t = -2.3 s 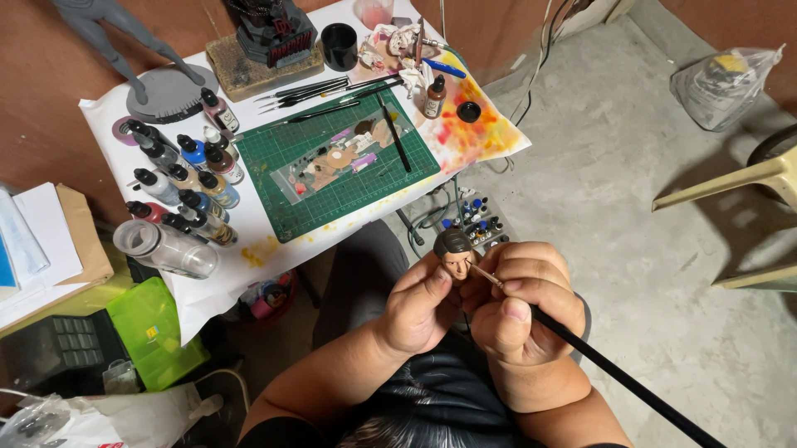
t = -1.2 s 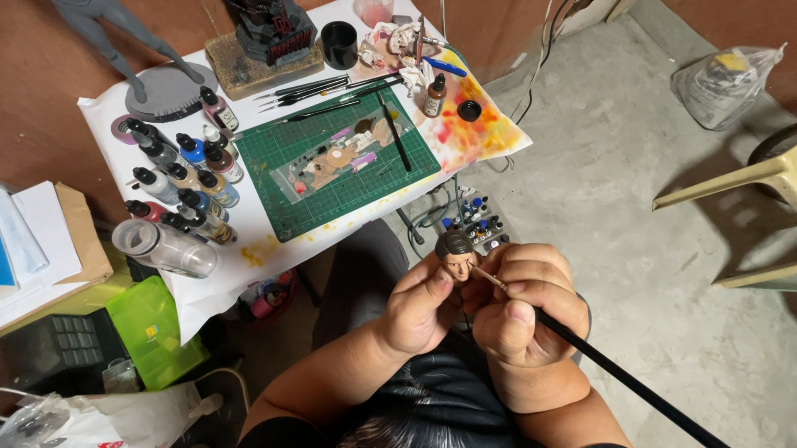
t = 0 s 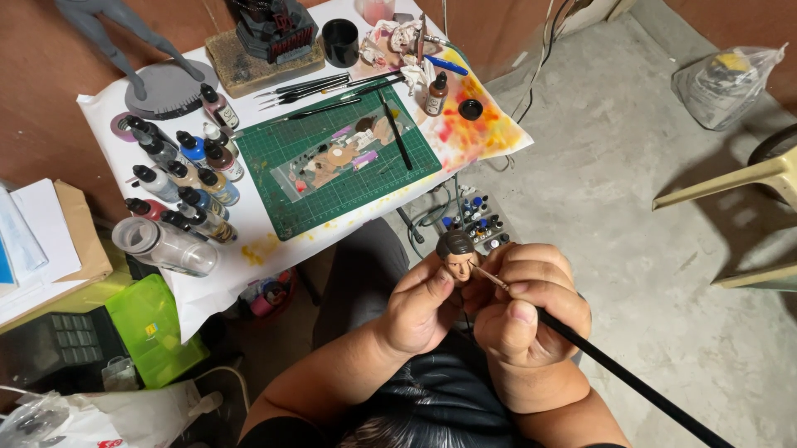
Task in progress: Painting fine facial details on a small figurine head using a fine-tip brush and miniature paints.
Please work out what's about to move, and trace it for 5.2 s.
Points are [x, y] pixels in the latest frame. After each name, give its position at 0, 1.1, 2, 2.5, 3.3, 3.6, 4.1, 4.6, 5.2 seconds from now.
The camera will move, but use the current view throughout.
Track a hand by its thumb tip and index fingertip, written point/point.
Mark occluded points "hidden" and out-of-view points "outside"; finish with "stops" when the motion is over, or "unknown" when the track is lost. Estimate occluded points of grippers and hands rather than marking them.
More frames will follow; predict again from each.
small dark-haired figurine head on a rod: [456, 255] [454, 253] [448, 232] [447, 232] [438, 213] [440, 214] [440, 225] [363, 196] [303, 176]
long black fine-tip paintbrush: [595, 353] [603, 345] [624, 282] [623, 278] [621, 260] [621, 258] [633, 257] [615, 251] [567, 261]
left hand: [448, 276]/[463, 279] [447, 271]/[463, 285] [442, 242]/[468, 242] [447, 249]/[470, 248] [434, 226]/[460, 227] [435, 228]/[460, 227] [440, 237]/[462, 238] [360, 210]/[386, 211] [309, 190]/[323, 187]
right hand: [525, 303]/[524, 295] [536, 302]/[531, 293] [560, 259]/[547, 259] [557, 254]/[543, 255] [558, 244]/[546, 242] [560, 242]/[547, 240] [574, 241]/[563, 239] [567, 238]/[563, 239] [540, 254]/[540, 252]

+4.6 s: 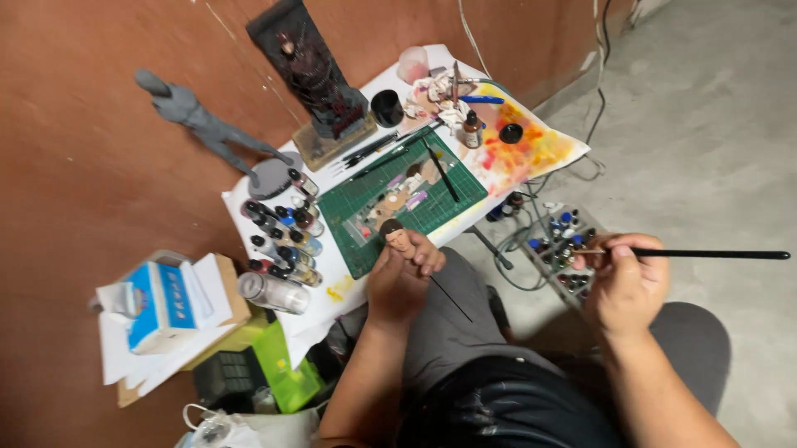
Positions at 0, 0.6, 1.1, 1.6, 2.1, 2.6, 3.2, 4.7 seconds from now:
small dark-haired figurine head on a rod: [395, 235] [352, 226] [349, 224] [340, 228] [332, 230] stops
long black fine-tip paintbrush: [680, 253] [664, 271] [664, 271] [641, 268] [664, 271] [655, 270] stops
left hand: [393, 246]/[418, 245] [358, 236]/[370, 232] [354, 236]/[366, 230] [339, 237]/[357, 233] [334, 237]/[343, 245] [333, 238]/[348, 235] stops
right hand: [619, 246]/[615, 247] [627, 267]/[625, 264] [634, 266]/[636, 264] [629, 271]/[633, 265] [624, 267]/[627, 263] [622, 272]/[622, 266] stops

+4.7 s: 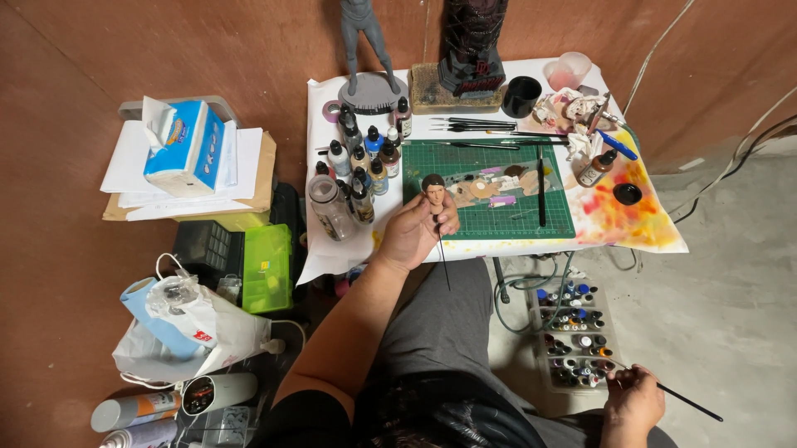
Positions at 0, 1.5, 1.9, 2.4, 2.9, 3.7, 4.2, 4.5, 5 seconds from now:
small dark-haired figurine head on a rod: [433, 190] [434, 191] [431, 195] [428, 193] [429, 194] [428, 199] [427, 200] [420, 191] [417, 199]
long black fine-tip paintbrush: [663, 387] [664, 359] [614, 243] [704, 198] [688, 198] [509, 166] [507, 166] [518, 170] [473, 166]
left hand: [433, 200]/[448, 204] [431, 201]/[447, 206] [424, 203]/[438, 208] [421, 199]/[443, 206] [423, 201]/[445, 209] [422, 204]/[430, 218] [421, 205]/[430, 216] [414, 194]/[426, 207] [410, 203]/[433, 214]
right hand: [636, 370]/[635, 368] [631, 343]/[626, 339] [578, 233]/[577, 228] [673, 190]/[671, 191] [661, 188]/[660, 188] [485, 162]/[483, 165] [482, 162]/[480, 165] [489, 165]/[481, 165] [451, 163]/[448, 163]

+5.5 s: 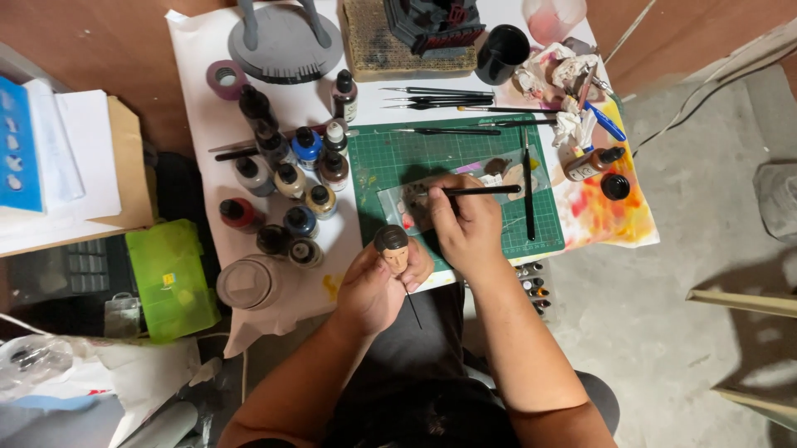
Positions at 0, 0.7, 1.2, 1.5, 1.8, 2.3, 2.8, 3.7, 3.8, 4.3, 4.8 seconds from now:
small dark-haired figurine head on a rod: [392, 248] [552, 389] outside outside outside outside outside outside outside outside outside
long black fine-tip paintbrush: [466, 192] outside outside outside outside outside outside outside outside outside outside
left hand: [386, 261]/[415, 265] [543, 416]/[570, 417] outside outside outside outside outside outside outside outside outside
right hand: [437, 188]/[431, 189] outside outside outside outside outside outside outside outside outside outside

